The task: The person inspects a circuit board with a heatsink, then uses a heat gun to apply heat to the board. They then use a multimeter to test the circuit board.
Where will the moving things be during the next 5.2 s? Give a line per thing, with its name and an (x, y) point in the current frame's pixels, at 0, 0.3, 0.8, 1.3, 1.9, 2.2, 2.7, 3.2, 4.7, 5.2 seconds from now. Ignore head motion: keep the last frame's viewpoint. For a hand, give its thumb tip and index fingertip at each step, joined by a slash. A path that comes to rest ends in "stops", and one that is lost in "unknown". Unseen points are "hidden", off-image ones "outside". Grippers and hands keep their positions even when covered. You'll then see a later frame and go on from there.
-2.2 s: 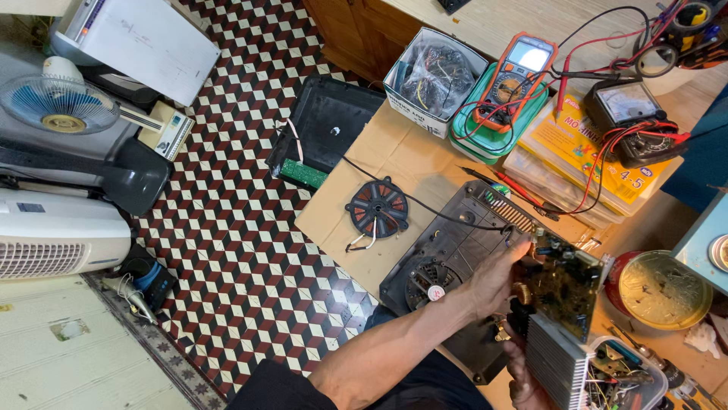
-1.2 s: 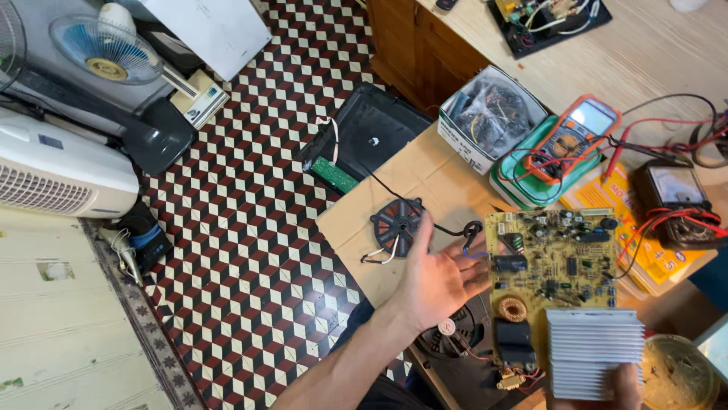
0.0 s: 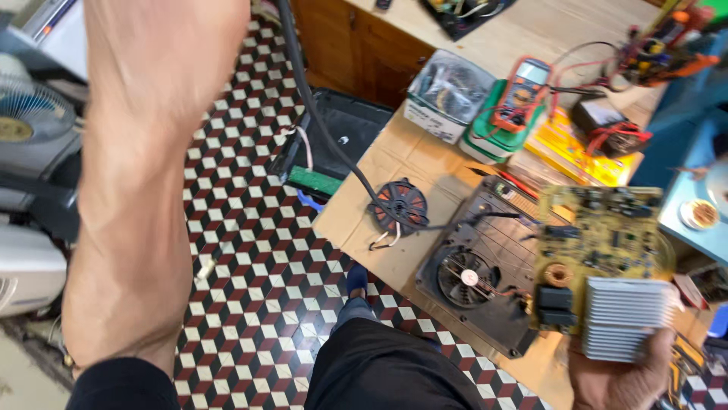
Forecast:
circuit board with heatsink: (601, 271) (613, 313) (625, 304) (699, 288) outside outside outside outside outside outside
black power cord: (353, 189) (388, 182) (444, 170) (425, 149) stops
right hand: (669, 330)/(649, 296) (693, 381)/(677, 355) (689, 361)/(671, 338) outside outside outside outside outside outside outside

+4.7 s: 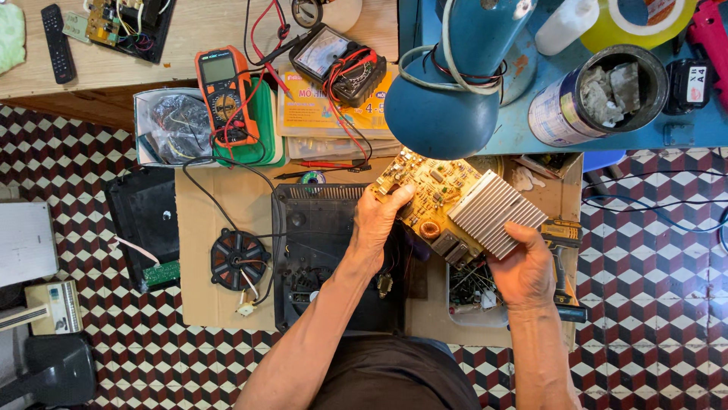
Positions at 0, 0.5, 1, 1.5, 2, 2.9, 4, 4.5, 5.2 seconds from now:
circuit board with heatsink: (453, 205) (445, 205) (442, 208) (417, 212) (409, 226) (416, 252) (409, 251) stops
left hand: (410, 188)/(412, 172) (406, 191)/(405, 181) (398, 191)/(400, 185) (339, 208)/(326, 196) (395, 259)/(401, 224) (374, 214)/(389, 205) (374, 215)/(386, 206) (375, 220)/(384, 204) (373, 221)/(385, 207)
right hand: (513, 227)/(509, 205) (505, 228)/(501, 206) (502, 226)/(498, 207) (474, 212)/(464, 198) (477, 198)/(441, 207) (443, 214)/(428, 211) (440, 221)/(432, 209) (441, 224)/(434, 213) (441, 223)/(428, 217)

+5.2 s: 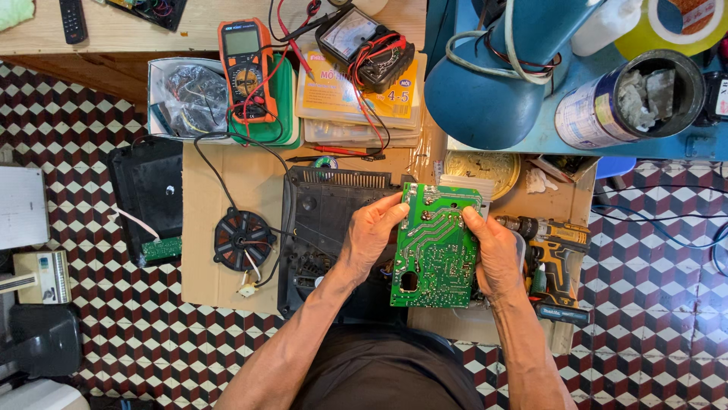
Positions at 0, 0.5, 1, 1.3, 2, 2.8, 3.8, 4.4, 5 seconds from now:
circuit board with heatsink: (436, 243) (437, 247) (439, 246) (438, 246) (442, 241) (445, 227) (450, 230) (446, 227) (444, 226)
left hand: (405, 206)/(415, 193) (397, 209)/(411, 199) (397, 208)/(410, 198) (399, 215)/(412, 197) (431, 232)/(424, 186) (449, 215)/(445, 171) (451, 218)/(453, 173) (457, 253)/(454, 246) (461, 265)/(456, 251)
right hand: (471, 213)/(455, 207) (469, 215)/(452, 216) (468, 213)/(450, 214) (468, 213)/(451, 213) (461, 210)/(449, 204) (474, 228)/(453, 210) (471, 229)/(455, 211) (477, 217)/(443, 199) (472, 208)/(433, 191)

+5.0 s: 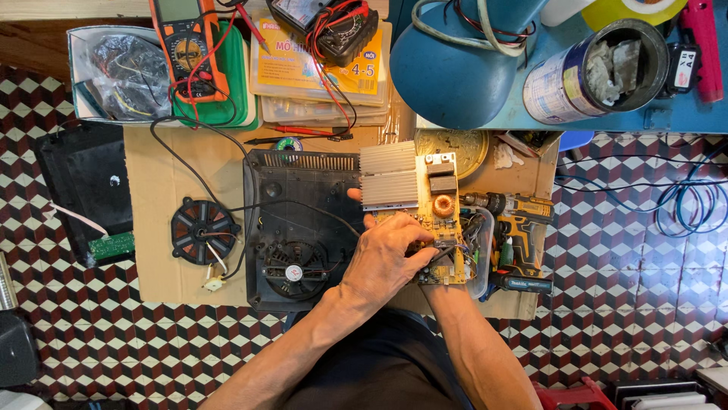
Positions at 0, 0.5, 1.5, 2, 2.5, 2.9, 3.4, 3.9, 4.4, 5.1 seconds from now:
circuit board with heatsink: (415, 212) (416, 212) (416, 212) (419, 210) (415, 209) (416, 210) (418, 213) (418, 213) (418, 213) (399, 206)
left hand: (434, 252)/(428, 238) (435, 252)/(429, 238) (441, 252)/(440, 203) (445, 250)/(451, 210) (444, 242)/(442, 218) (439, 229)/(441, 212) (437, 231)/(438, 219) (439, 234)/(439, 223) (395, 199)/(387, 181) (365, 158)/(369, 160)
right hand: (443, 192)/(403, 174) (464, 191)/(412, 170) (452, 202)/(422, 186) (460, 202)/(424, 187) (447, 205)/(421, 192) (423, 200)/(388, 186) (415, 191)/(383, 183) (413, 191)/(386, 184) (414, 194)/(383, 189) (463, 209)/(433, 207)

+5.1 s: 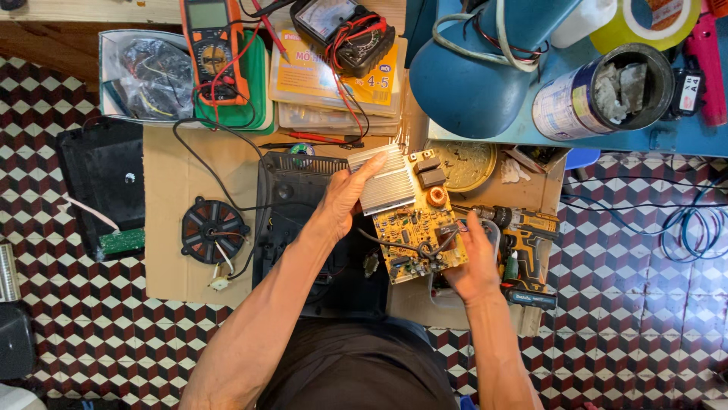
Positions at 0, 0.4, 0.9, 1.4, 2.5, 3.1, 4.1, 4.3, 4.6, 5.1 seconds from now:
circuit board with heatsink: (409, 211) (392, 228) (398, 222) (416, 196) (430, 195) stops
left hand: (380, 162)/(382, 166) (365, 174)/(374, 175) (377, 167)/(384, 170) (387, 175)/(377, 154) (419, 199)/(418, 189) (420, 199)/(415, 192) (418, 194)/(413, 191) (417, 195)/(412, 191) (415, 194)/(411, 191) (420, 199)/(417, 189)
right hand: (471, 217)/(442, 214) (447, 253)/(433, 238) (439, 263)/(436, 240) (458, 233)/(450, 212) (469, 230)/(461, 210) (469, 231)/(459, 210) stops

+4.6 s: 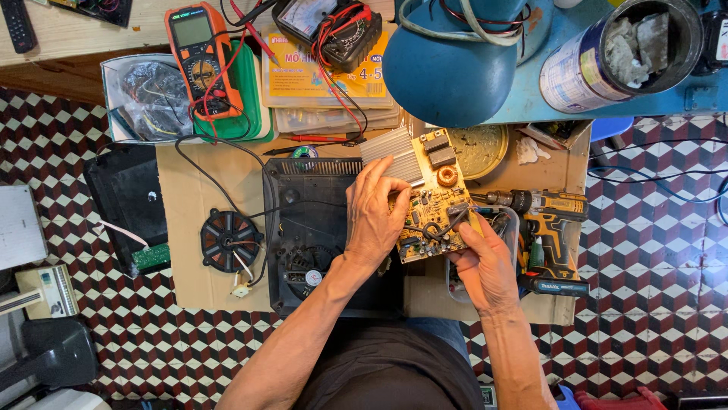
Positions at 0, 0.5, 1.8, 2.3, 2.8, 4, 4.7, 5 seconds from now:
left hand: (407, 193)/(402, 189) (411, 198)/(407, 188) (396, 206)/(391, 203) stops

